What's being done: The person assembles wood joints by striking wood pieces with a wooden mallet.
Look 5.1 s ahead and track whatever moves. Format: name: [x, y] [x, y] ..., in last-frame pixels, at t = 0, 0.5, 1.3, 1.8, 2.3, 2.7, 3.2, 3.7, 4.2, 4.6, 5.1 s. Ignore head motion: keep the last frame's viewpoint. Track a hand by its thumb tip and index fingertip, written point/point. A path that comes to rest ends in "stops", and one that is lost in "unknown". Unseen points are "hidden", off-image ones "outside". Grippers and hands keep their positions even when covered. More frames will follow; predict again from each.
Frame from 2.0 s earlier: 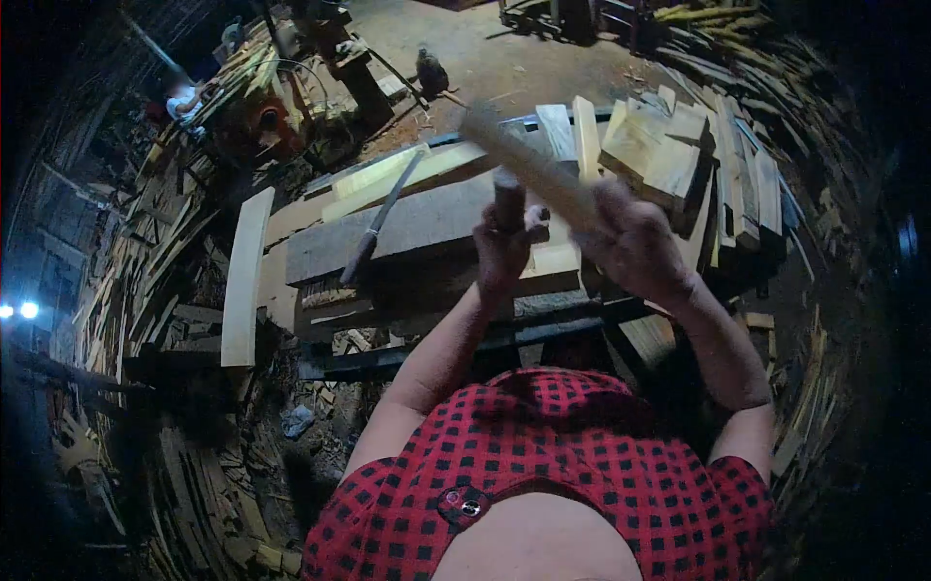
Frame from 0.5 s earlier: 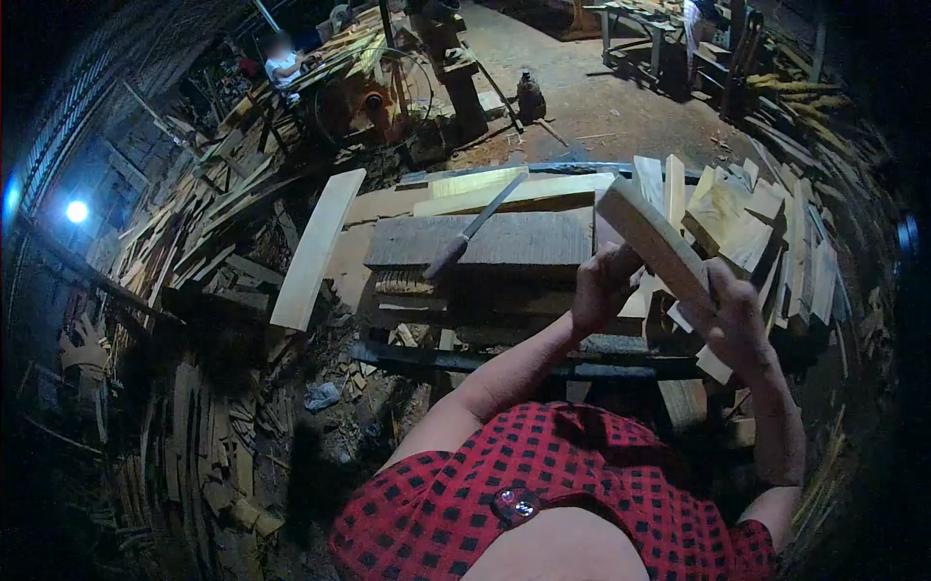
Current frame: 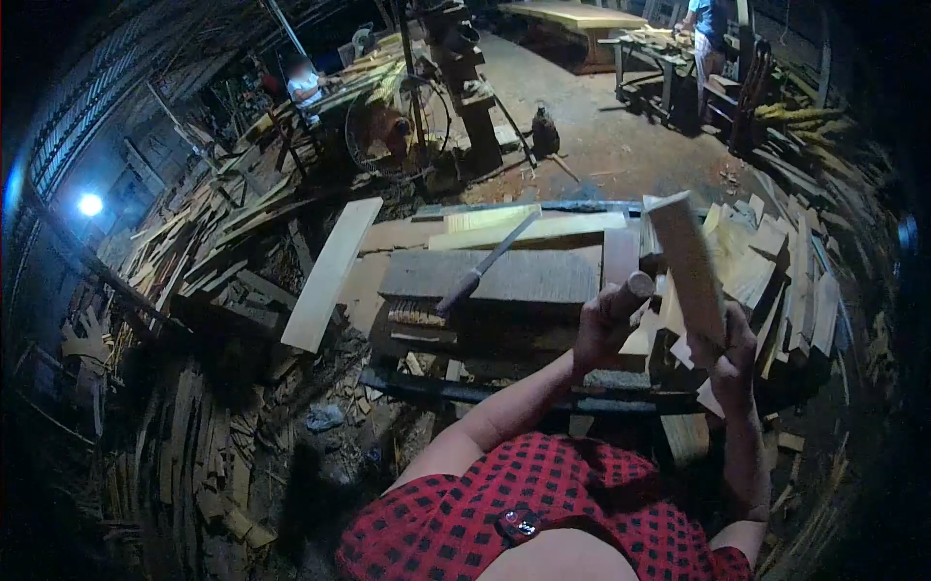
rectangular wooden block mallet: [689, 273] [640, 357] [640, 355] [623, 273] [646, 241] [695, 246] [640, 340] [642, 347] [643, 341] [633, 276] [691, 240]
chisel with round wooden handle: [627, 301] [562, 296] [580, 293] [597, 303] [600, 304] [598, 310] [548, 310] [560, 295] [586, 297] [599, 300] [596, 301]
left hand: [636, 311]/[632, 297] [592, 295]/[584, 299] [609, 299]/[601, 303] [624, 311]/[617, 308] [625, 321]/[621, 314] [623, 325]/[614, 322] [585, 310]/[574, 307] [588, 294]/[578, 295] [615, 309]/[603, 308] [625, 314]/[615, 312] [623, 316]/[612, 318]
right hand: [695, 339]/[703, 315] [641, 393]/[656, 385] [641, 394]/[653, 383] [663, 316]/[676, 286] [679, 315]/[694, 287] [665, 327]/[685, 303] [643, 375]/[659, 364] [637, 385]/[652, 374] [643, 376]/[654, 367] [669, 326]/[683, 295] [673, 326]/[692, 302]

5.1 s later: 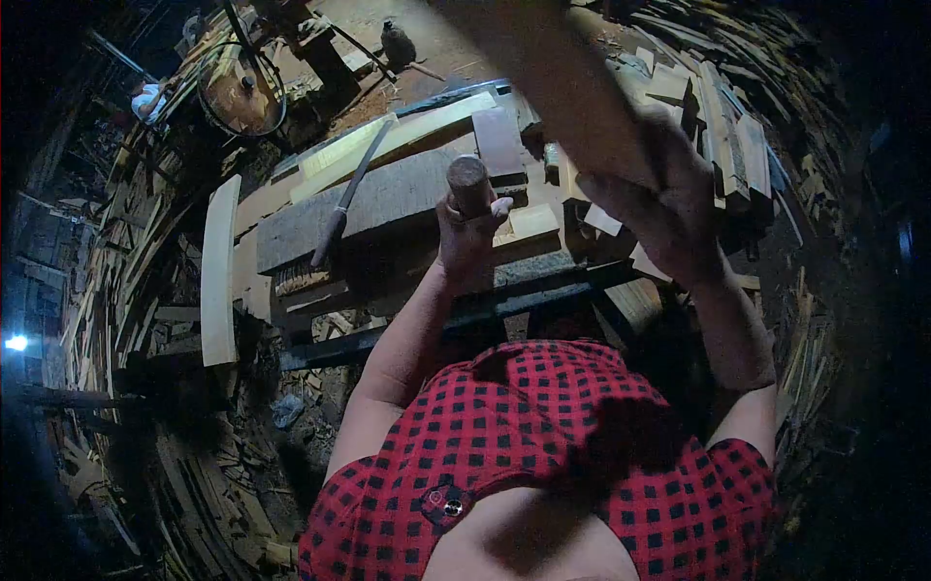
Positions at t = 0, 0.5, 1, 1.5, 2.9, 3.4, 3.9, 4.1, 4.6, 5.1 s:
rectangular wooden block mallet: [560, 80] [546, 222] [548, 236] [576, 131] [551, 232] [548, 231] [550, 232] [551, 217] [453, 95] [435, 139]
chisel with round wooden handle: [470, 193] [414, 215] [433, 200] [464, 190] [396, 205] [426, 189] [447, 187] [447, 185] [449, 193] [450, 194]
left hand: [509, 201]/[497, 206] [450, 197]/[440, 200] [475, 188]/[463, 201] [504, 193]/[490, 196] [419, 185]/[407, 184] [464, 184]/[453, 184] [488, 199]/[477, 188] [488, 199]/[480, 184] [496, 215]/[484, 195] [494, 215]/[481, 197]
right hand: [570, 198]/[588, 160] [563, 265]/[576, 244] [559, 280]/[574, 264] [586, 216]/[596, 192] [563, 276]/[578, 259] [564, 276]/[577, 258] [564, 275]/[575, 256] [573, 259]/[578, 244] [522, 155]/[545, 119] [509, 187]/[527, 147]

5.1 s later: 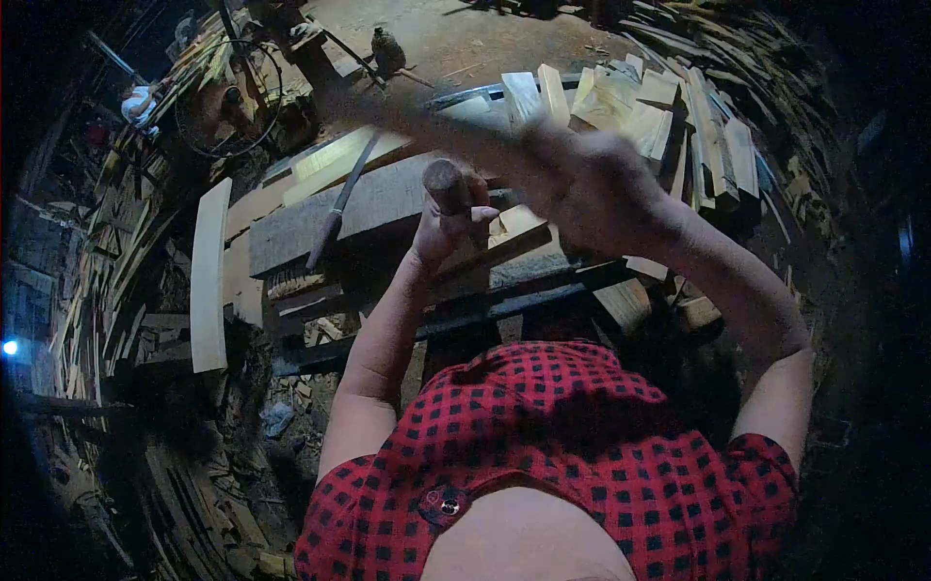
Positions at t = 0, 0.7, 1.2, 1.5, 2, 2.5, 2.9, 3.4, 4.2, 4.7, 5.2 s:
rectangular wooden block mallet: [448, 134] [536, 178] [565, 231] [576, 236] [578, 240] [556, 230] [560, 231] [530, 228] stops
chisel with round wooden handle: [451, 193] [403, 217] [425, 267] [410, 279] [412, 287] [385, 320] [387, 324] [387, 323] [338, 321] [314, 324] [338, 333]
notched wooden slat: [477, 244] [477, 244] [473, 241] [472, 246] [473, 251] [449, 276] [454, 271] [454, 265] [440, 285] [414, 304] [438, 306]
left hand: [495, 214]/[482, 196] [442, 201]/[429, 197] [445, 268]/[433, 240] [408, 295]/[406, 272] [413, 307]/[406, 278] [395, 334]/[379, 302] [405, 331]/[378, 301] [402, 331]/[379, 299] [359, 319]/[345, 308] [323, 323]/[328, 303] [365, 333]/[349, 322]
right hand: [520, 182]/[538, 143] [568, 241]/[568, 221] [570, 279]/[573, 275] [583, 287]/[582, 286] [582, 282]/[582, 283] [572, 257]/[584, 251] [574, 258]/[596, 238] [573, 268]/[584, 229] [547, 278]/[517, 254] [536, 328]/[503, 300] [531, 296]/[516, 265]

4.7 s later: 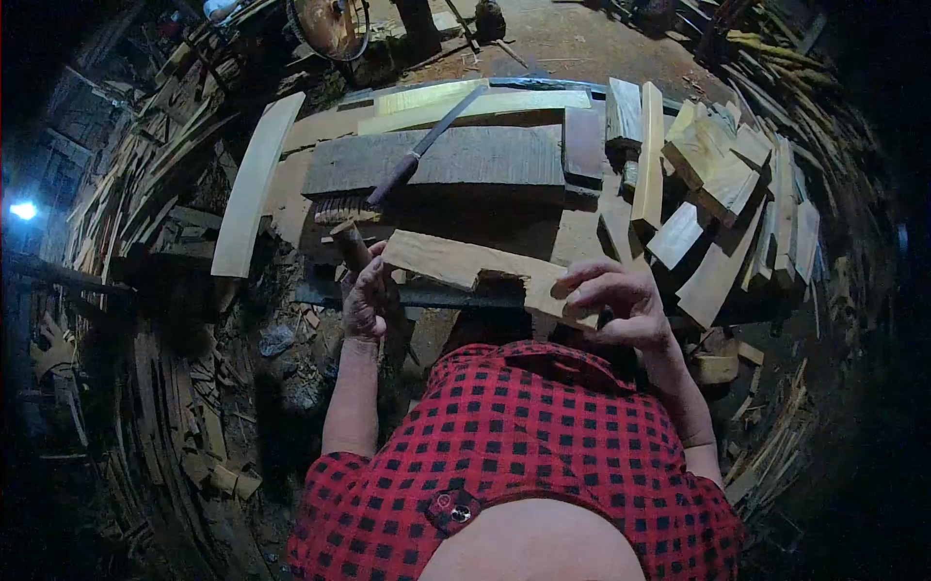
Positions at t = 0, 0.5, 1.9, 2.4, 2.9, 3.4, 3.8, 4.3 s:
chisel with round wooden handle: [361, 261] [383, 278] [258, 337] [366, 276] [390, 265] [349, 247] [488, 184] [531, 194]
notched wooden slat: [489, 275] [508, 285] [362, 278] [472, 259] [513, 253] [506, 243] [548, 255] [548, 255]
left hand: [371, 263]/[381, 244] [413, 286]/[398, 270] [257, 331]/[253, 314] [369, 293]/[371, 270] [399, 263]/[399, 253] [331, 232]/[346, 214] [516, 178]/[509, 167] [570, 200]/[559, 189]
right hand: [599, 337]/[578, 299] [596, 303]/[588, 268] [518, 260]/[522, 229] [564, 272]/[575, 234] [564, 291]/[566, 248] [568, 276]/[570, 236] [582, 263]/[578, 236] [583, 274]/[578, 233]

